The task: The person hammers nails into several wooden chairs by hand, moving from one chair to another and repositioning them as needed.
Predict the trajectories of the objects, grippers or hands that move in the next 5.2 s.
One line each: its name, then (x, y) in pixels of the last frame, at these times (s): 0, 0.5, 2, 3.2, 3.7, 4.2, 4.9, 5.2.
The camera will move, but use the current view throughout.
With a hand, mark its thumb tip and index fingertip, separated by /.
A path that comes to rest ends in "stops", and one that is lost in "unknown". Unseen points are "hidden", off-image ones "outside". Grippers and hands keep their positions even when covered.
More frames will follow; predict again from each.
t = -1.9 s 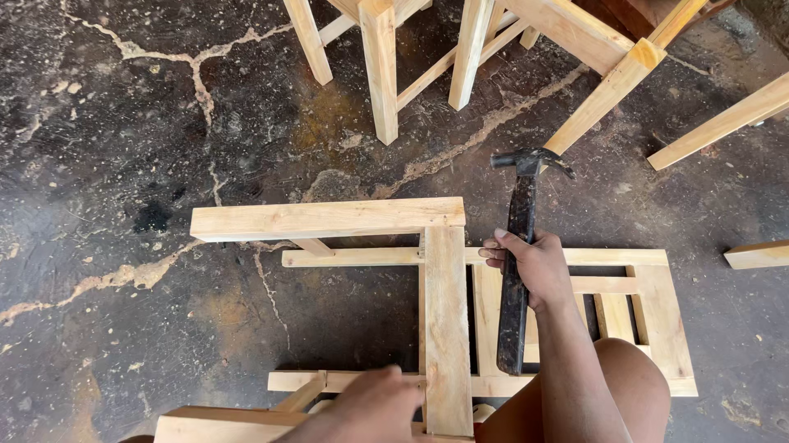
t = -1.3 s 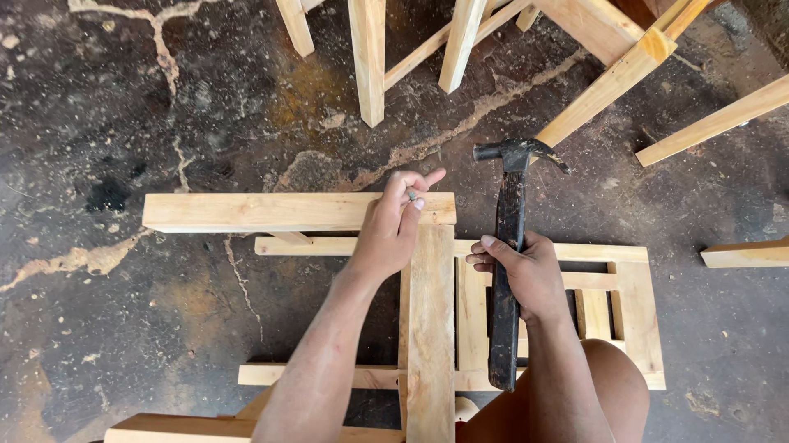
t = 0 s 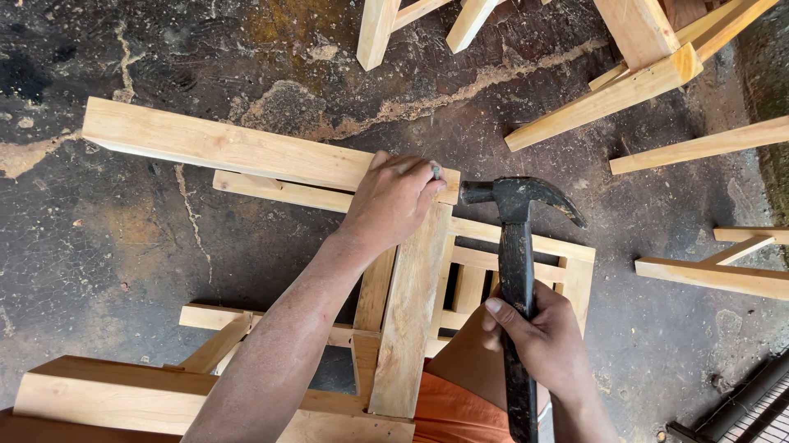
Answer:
black claw hammer: (517, 277) (512, 253) (538, 257) (503, 277) (486, 258) (531, 241) (524, 280) (558, 424)
large metal nail used as a punch: (435, 172) (438, 175) (427, 169) (427, 163) (425, 164) (427, 168) (420, 137) (401, 353)
left hand: (443, 184)/(435, 184) (436, 191)/(429, 192) (428, 179)/(420, 186) (429, 176)/(424, 183) (425, 174)/(421, 174) (422, 178)/(420, 180) (422, 159)/(426, 158) (402, 364)/(395, 365)
right hand: (493, 300)/(493, 305) (504, 283)/(523, 241) (519, 294)/(528, 254) (489, 286)/(489, 266) (467, 282)/(492, 227) (491, 281)/(529, 233) (497, 317)/(514, 285) outside/(522, 422)

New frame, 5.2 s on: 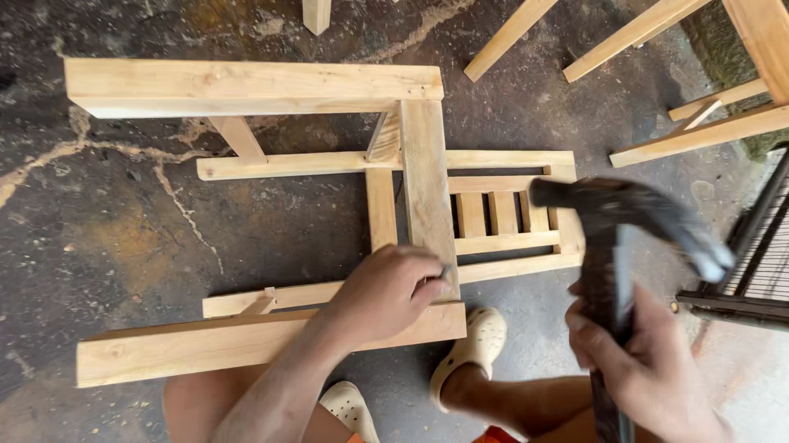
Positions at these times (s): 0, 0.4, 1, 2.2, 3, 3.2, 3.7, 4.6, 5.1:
black claw hammer: (609, 295) (532, 355) (529, 357) (538, 370) (514, 338) (518, 339) (690, 407) (543, 354) (625, 383)
large metal nail used as a punch: (445, 273) (431, 273) (439, 273) (403, 239) (427, 268) (426, 268) (435, 271) (440, 265) (442, 268)
left hand: (450, 283)/(441, 287) (438, 292)/(428, 292) (440, 285)/(435, 284) (405, 250)/(401, 255) (427, 279)/(420, 282) (427, 279)/(419, 281) (431, 283)/(428, 279) (440, 277)/(437, 277) (440, 278)/(440, 273)
right hand: (573, 324)/(574, 304) (515, 388)/(515, 357) (517, 386)/(524, 372) (542, 365)/(532, 357) (518, 348)/(507, 336) (523, 345)/(519, 350) (610, 398)/(606, 355) (550, 359)/(539, 371) (618, 390)/(590, 357)

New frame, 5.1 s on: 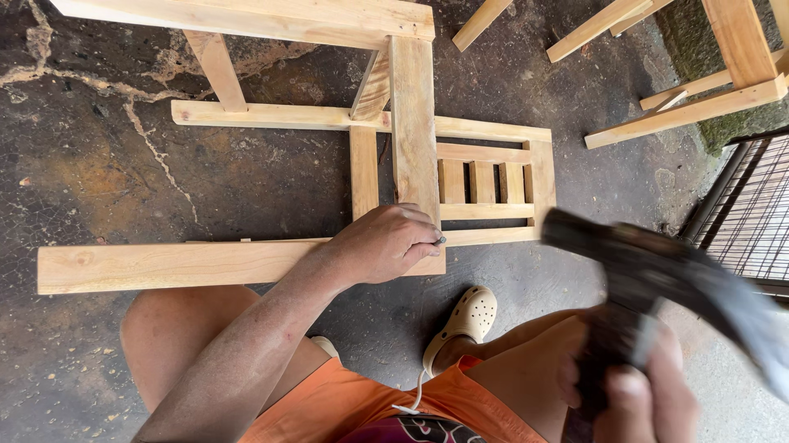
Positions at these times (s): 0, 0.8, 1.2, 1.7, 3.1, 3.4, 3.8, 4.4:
black claw hammer: (616, 345) (514, 304) (487, 286) (449, 288) (440, 306) stops
wooden chair frame with slatted back: (397, 162) (397, 162) (397, 162) (397, 162) (391, 152) (391, 137) (400, 128) (393, 140)
large metal nail used as a punch: (439, 241) (398, 206) (366, 215) (390, 304) hidden hidden hidden hidden
left hand: (437, 250)/(436, 246) (392, 211)/(389, 214) (357, 222)/(355, 224) (398, 300)/(403, 308) outside (349, 52)/(360, 65) (373, 240)/(316, 209) (391, 258)/(327, 253)
right hand: (604, 356)/(577, 329) (482, 297)/(484, 300) (454, 270)/(455, 276) (434, 261)/(441, 269) (505, 212)/(506, 203) (527, 197)/(540, 182) (525, 174)/(534, 168) (554, 193)/(542, 189)

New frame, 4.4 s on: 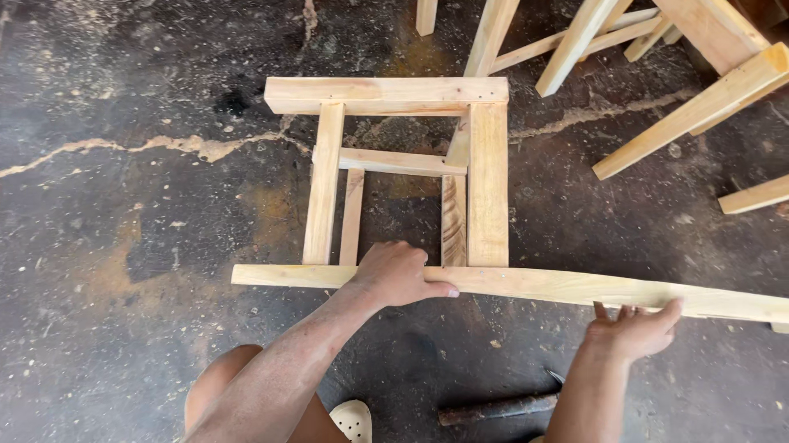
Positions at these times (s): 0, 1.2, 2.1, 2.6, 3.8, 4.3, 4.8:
black claw hammer: (512, 406) (605, 348) (372, 73) (367, 90) (372, 78) (367, 88) outside
wooden chair frame with slatted back: (478, 209) (400, 184) stops
large metal nail used as a punch: hidden (314, 94) (329, 96) (329, 97) (329, 94) (331, 94) (336, 97)
left hand: (457, 301)/(408, 288) (319, 96)/(321, 90) (330, 97)/(335, 93) (331, 97)/(336, 93) (331, 100)/(335, 93) (333, 101)/(337, 95) (335, 105)/(339, 95)
right hand: (673, 310)/(663, 310) (576, 391)/(577, 364) (356, 98)/(346, 53) (354, 114)/(347, 57) (362, 100)/(352, 47) (355, 108)/(352, 55) (374, 59)/outside

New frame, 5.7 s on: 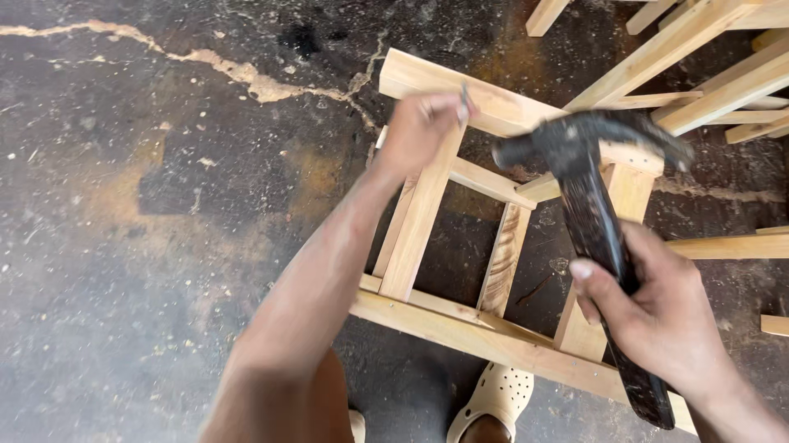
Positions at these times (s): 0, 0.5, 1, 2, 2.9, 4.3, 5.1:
black claw hammer: (598, 240) (542, 323) (528, 322) (555, 312) (527, 319) (653, 349) (620, 435)
large metal nail used as a punch: (465, 96) (399, 292) (405, 293) (400, 293) (413, 292) (419, 286) (577, 349)
left hand: (467, 108)/(478, 108) (400, 299)/(407, 291) (403, 301)/(411, 292) (399, 300)/(409, 291) (408, 301)/(415, 293) (432, 295)/(442, 294) (581, 353)/(585, 350)
right hand: (581, 267)/(585, 236) (535, 353)/(528, 320) (521, 359)/(519, 331) (541, 353)/(539, 298) (530, 358)/(528, 319) (628, 362)/(635, 334) (609, 421)/(614, 413)

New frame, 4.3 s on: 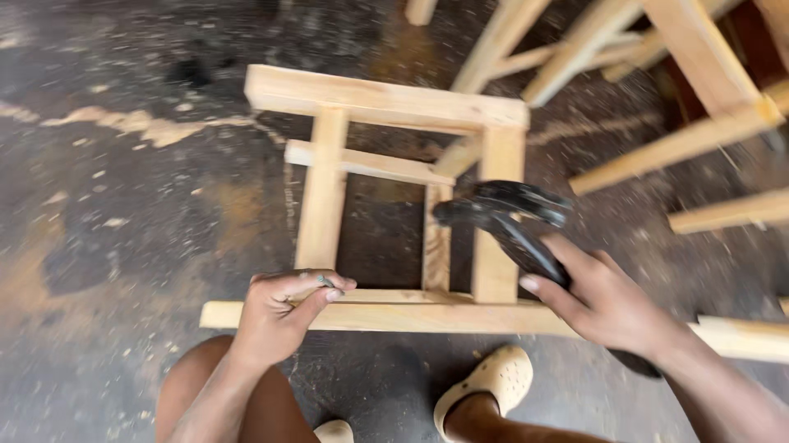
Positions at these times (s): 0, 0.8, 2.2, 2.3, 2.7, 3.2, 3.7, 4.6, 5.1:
black claw hammer: (542, 265) (553, 349) (653, 368) outside (594, 361) (590, 364) (587, 365) (562, 350) (563, 352)
large metal nail used as a punch: (327, 283) (498, 288) (503, 280) (506, 281) (500, 287) (500, 282) (489, 281) (476, 274) (475, 276)
left hand: (341, 287)/(352, 282) (502, 290)/(505, 286) (505, 286)/(506, 274) (505, 287)/(506, 274) (502, 291)/(504, 281) (500, 289)/(502, 280) (488, 280)/(488, 277) (478, 281)/(476, 275) (476, 282)/(474, 276)
right hand: (525, 284)/(528, 257) (541, 340)/(544, 331) (643, 377)/(625, 377) outside/(731, 395) (587, 355)/(579, 359) (587, 355)/(575, 364) (579, 358)/(575, 346) (556, 346)/(545, 347) (558, 344)/(547, 334)

